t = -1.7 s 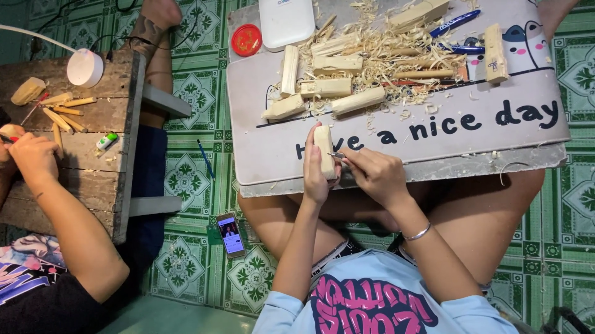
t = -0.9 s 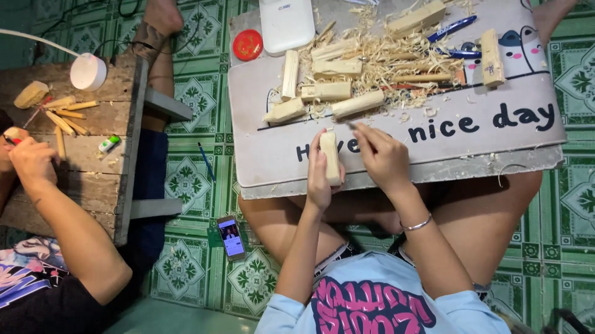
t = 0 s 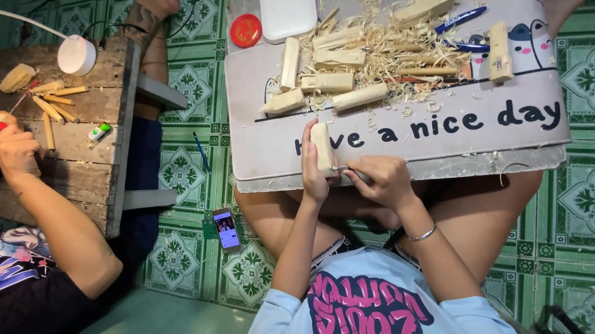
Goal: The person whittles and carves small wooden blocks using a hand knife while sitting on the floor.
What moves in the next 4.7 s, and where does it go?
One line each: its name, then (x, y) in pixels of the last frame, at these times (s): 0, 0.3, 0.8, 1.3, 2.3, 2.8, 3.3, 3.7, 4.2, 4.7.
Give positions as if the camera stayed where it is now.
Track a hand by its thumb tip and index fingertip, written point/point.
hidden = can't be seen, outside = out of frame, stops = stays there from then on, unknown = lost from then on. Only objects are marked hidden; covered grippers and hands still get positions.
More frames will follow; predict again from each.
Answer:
pale wooden block: (322, 148) (324, 151) (330, 155) (337, 155) (323, 146) (324, 145) (326, 144) (328, 144) (320, 145) (321, 146)
black-handled carving knife: (359, 173) (358, 171) (358, 160) (370, 144) (358, 174) stops
left hand: (309, 144)/(313, 117) (317, 149)/(318, 119) (322, 150)/(325, 121) (325, 148)/(332, 121) (306, 140)/(317, 114) (312, 136)/(319, 110) (317, 138)/(322, 114) (321, 136)/(327, 112) (308, 140)/(309, 116) (305, 140)/(307, 112)
right hand: (347, 170)/(346, 164) (347, 167)/(344, 160) (347, 153)/(346, 149) (361, 137)/(358, 135) (340, 171)/(346, 167) stops

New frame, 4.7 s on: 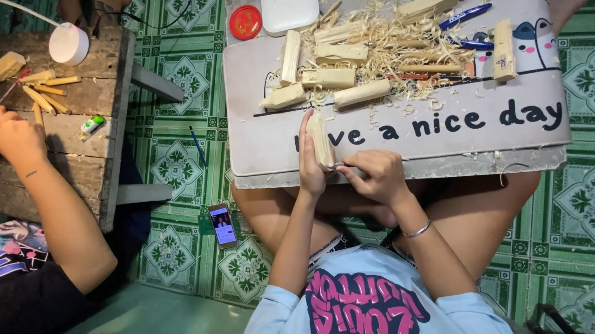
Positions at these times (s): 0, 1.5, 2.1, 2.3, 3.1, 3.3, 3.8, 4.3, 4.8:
black-handled carving knife: (354, 170) (355, 172) (355, 170) (355, 170) (357, 164) (354, 160) (361, 169) (367, 154) (360, 166)
left hand: (303, 136)/(306, 107) (308, 138)/(315, 109) (308, 139)/(315, 112) (304, 139)/(309, 111) (298, 139)/(301, 112) (296, 140)/(300, 114) (307, 138)/(305, 112) (309, 140)/(317, 113) (307, 138)/(319, 117)
right hand: (339, 166)/(343, 163) (339, 168)/(345, 166) (339, 166)/(344, 163) (339, 166)/(342, 163) (340, 159)/(341, 165) (337, 156)/(336, 163) (345, 164)/(348, 167) (353, 147)/(355, 150) (344, 161)/(352, 164)

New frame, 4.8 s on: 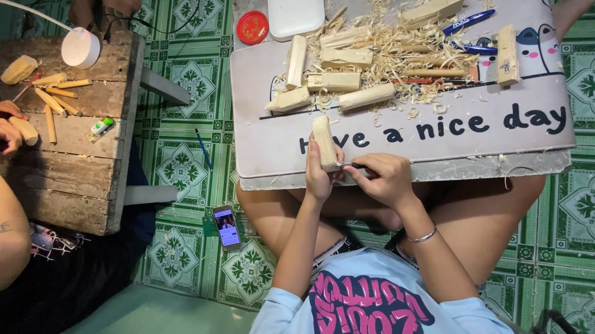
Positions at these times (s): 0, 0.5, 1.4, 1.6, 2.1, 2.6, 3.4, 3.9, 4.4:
pale wooden block: (325, 144) (327, 143) (331, 144) (330, 145) (332, 144) (340, 148) (334, 154) (337, 152) (338, 147)
black-handled carving knife: (363, 170) (362, 171) (361, 163) (362, 159) (362, 147) (405, 110) (372, 175) (369, 168) (369, 168)
left hand: (310, 141)/(323, 121) (311, 142)/(316, 113) (318, 141)/(323, 116) (315, 140)/(322, 115) (316, 140)/(324, 116) (329, 146)/(332, 121) (318, 142)/(329, 120) (327, 142)/(333, 114) (327, 146)/(334, 125)
right hand: (347, 165)/(354, 167) (346, 166)/(353, 166) (346, 157)/(352, 158) (346, 151)/(351, 152) (346, 141)/(353, 143) (393, 100)/(390, 109) (352, 170)/(362, 171) (354, 163)/(363, 164) (353, 164)/(362, 164)

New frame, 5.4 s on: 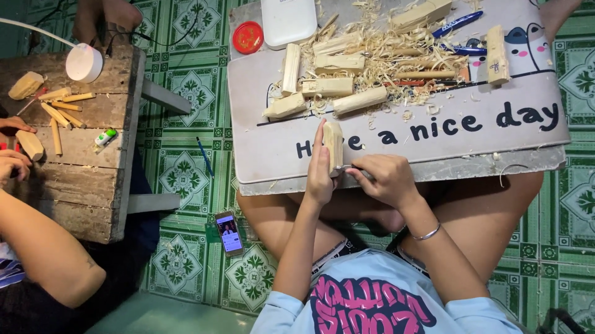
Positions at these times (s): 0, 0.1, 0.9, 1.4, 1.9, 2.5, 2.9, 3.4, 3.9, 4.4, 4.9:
pale wooden block: (333, 148) (331, 148) (350, 154) (332, 148) (328, 146) (331, 146) (330, 145) (331, 145) (352, 154) (334, 148) (334, 149)
black-handled carving knife: (362, 172) (361, 172) (378, 148) (364, 167) (361, 168) (361, 168) (360, 166) (361, 164) (380, 134) (366, 166) (363, 166)
left hand: (323, 148)/(323, 118) (323, 147)/(323, 119) (339, 156)/(341, 130) (321, 152)/(319, 121) (319, 150)/(318, 124) (321, 151)/(321, 126) (322, 151)/(320, 125) (324, 151)/(321, 125) (343, 162)/(343, 134) (325, 153)/(323, 128) (324, 153)/(322, 128)
right hand: (349, 169)/(352, 165) (348, 170)/(352, 166) (365, 138)/(367, 141) (350, 163)/(354, 162) (349, 165)/(353, 165) (347, 164)/(351, 164) (347, 162)/(351, 162) (348, 158)/(352, 158) (371, 126)/(366, 129) (356, 160)/(356, 160) (353, 163)/(353, 162)

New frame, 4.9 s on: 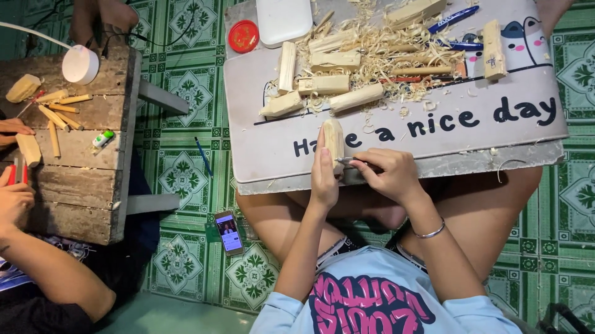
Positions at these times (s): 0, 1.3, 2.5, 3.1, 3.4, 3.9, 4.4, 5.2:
pale wooden block: (334, 147) (331, 146) (338, 145) (338, 143) (337, 143) (336, 147) (352, 146) (361, 153)
black-handled carving knife: (363, 164) (363, 166) (367, 155) (367, 153) (368, 152) (391, 136) (378, 148) (381, 148)
left hand: (324, 151)/(322, 126) (322, 149)/(320, 126) (329, 151)/(328, 125) (330, 149)/(330, 124) (328, 148)/(328, 124) (321, 150)/(326, 125) (349, 160)/(341, 128) (352, 156)/(358, 130)
right hand: (354, 161)/(354, 160) (348, 164)/(355, 161) (351, 153)/(359, 152) (352, 150)/(361, 150) (351, 150)/(360, 151) (379, 127)/(374, 143) (359, 164)/(361, 156) (363, 162)/(367, 160)

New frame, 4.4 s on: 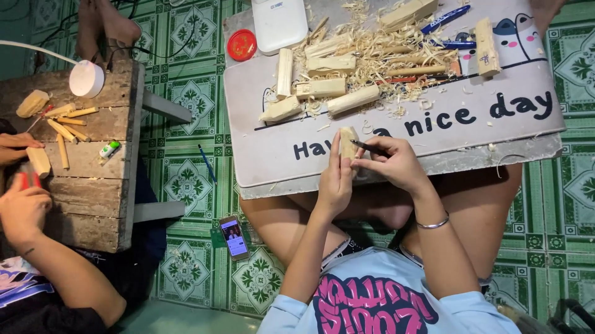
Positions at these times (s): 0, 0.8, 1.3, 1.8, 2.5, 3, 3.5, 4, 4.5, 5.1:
pale wooden block: (348, 148) (358, 154) (342, 154) (344, 159) (337, 159) (328, 156) stops
black-handled carving knife: (374, 149) (377, 149) (415, 126) (421, 137) (405, 146) (372, 150) (359, 157) (362, 179) (357, 181) (352, 188)
left hand: (346, 162)/(337, 131) (348, 158)/(354, 132) (344, 163)/(340, 141) (351, 170)/(340, 143) (329, 157)/(329, 137) (316, 152)/(315, 128) (312, 155)/(311, 131) (316, 156)/(308, 127) (317, 157)/(312, 129) (316, 156)/(313, 127)
right hand: (356, 165)/(358, 157) (360, 163)/(364, 161) (377, 129)/(388, 120) (410, 123)/(393, 152) (394, 127)/(377, 127) (362, 149)/(355, 143) (355, 158)/(347, 149) (353, 175)/(346, 166) (349, 177)/(341, 167) (347, 186)/(343, 178)

